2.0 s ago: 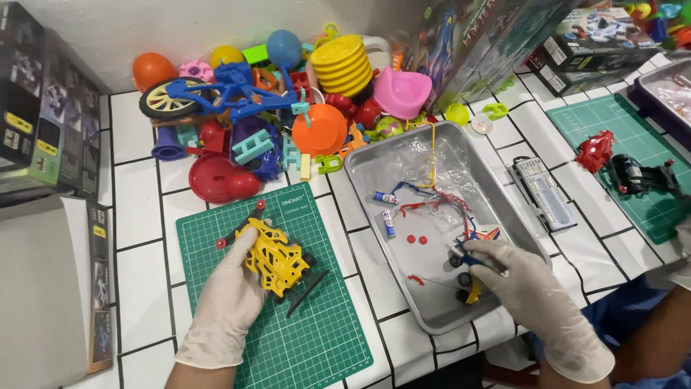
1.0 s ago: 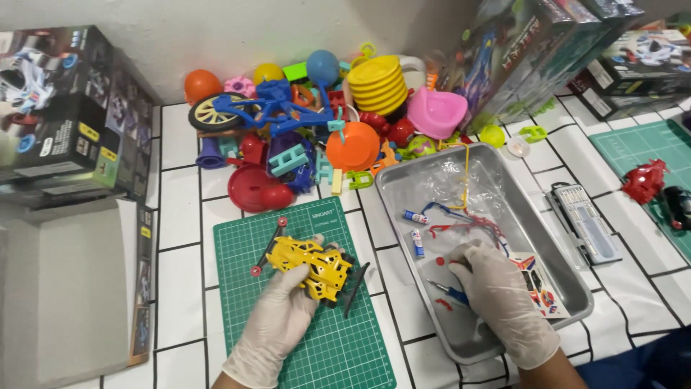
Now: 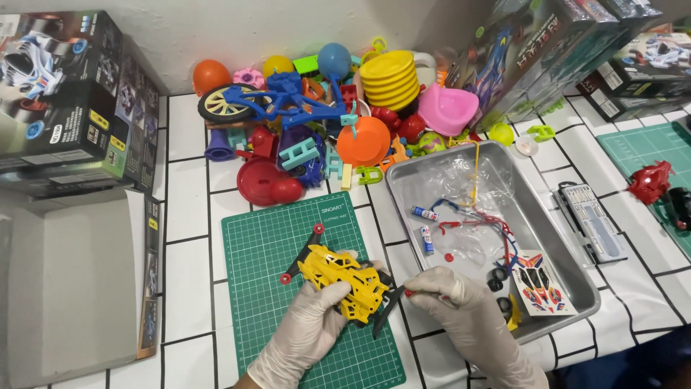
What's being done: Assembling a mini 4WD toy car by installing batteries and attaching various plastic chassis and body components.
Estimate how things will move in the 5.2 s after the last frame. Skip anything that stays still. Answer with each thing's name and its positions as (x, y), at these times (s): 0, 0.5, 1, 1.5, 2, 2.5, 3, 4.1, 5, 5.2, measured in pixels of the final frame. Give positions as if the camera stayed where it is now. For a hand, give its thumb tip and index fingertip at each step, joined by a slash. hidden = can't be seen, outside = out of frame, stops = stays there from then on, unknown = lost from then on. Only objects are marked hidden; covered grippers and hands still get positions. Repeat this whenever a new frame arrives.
yellow mini 4WD car: (345, 283) (342, 286) (341, 286) (332, 274) (326, 271) stops
small red roller: (408, 292) (403, 293) (402, 295) (393, 277) (386, 268) (387, 268) (387, 267) (388, 261) (385, 258) (383, 257)
small red roller: (449, 257) (449, 257) (449, 257) (449, 257) (449, 258) (442, 272) (433, 291) (370, 318) stops
left hand: (347, 283)/(354, 256) (346, 288)/(353, 259) (344, 288)/(353, 256) (331, 274)/(338, 247) (325, 269)/(331, 244) (325, 269)/(333, 244) (326, 269)/(333, 244) (330, 271)/(331, 244) (329, 270)/(329, 243) (330, 270)/(326, 243)
right hand: (413, 300)/(406, 289) (409, 301)/(403, 287) (407, 303)/(402, 287) (424, 303)/(421, 283) (456, 266)/(447, 252) (455, 264)/(454, 259) (434, 300)/(432, 285) (371, 328)/(366, 312) (378, 325)/(378, 320) (378, 316)/(375, 311)

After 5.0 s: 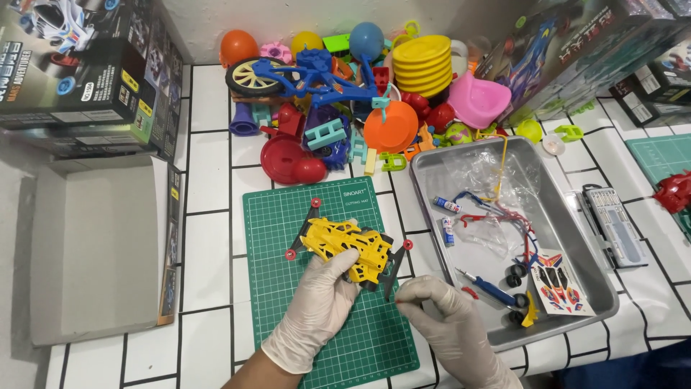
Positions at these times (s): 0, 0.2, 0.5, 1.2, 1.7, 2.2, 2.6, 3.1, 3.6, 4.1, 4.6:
small red roller: (408, 244) (405, 243) (404, 243) (404, 244) (404, 244) (405, 243) (406, 243) (405, 241) (411, 246) (409, 258) (405, 293)
small red roller: (389, 300) (388, 300) (387, 299) (386, 300) (385, 299) (388, 298) (386, 300) (389, 297) (392, 301) (378, 303) (355, 322)
left hand: (352, 252)/(351, 225) (352, 252)/(348, 226) (352, 250)/(350, 226) (352, 251)/(350, 225) (352, 249)/(351, 226) (352, 251)/(350, 224) (351, 250)/(349, 224) (351, 251)/(347, 223) (355, 250)/(356, 225) (358, 244)/(359, 230) (357, 256)/(360, 240)
right hand: (398, 309)/(400, 304) (400, 300)/(399, 296) (388, 303)/(393, 296) (385, 305)/(386, 293) (385, 306)/(383, 292) (387, 309)/(388, 290) (383, 308)/(386, 291) (383, 312)/(394, 290) (400, 285)/(391, 289) (408, 282)/(400, 268) (388, 268)/(376, 250)

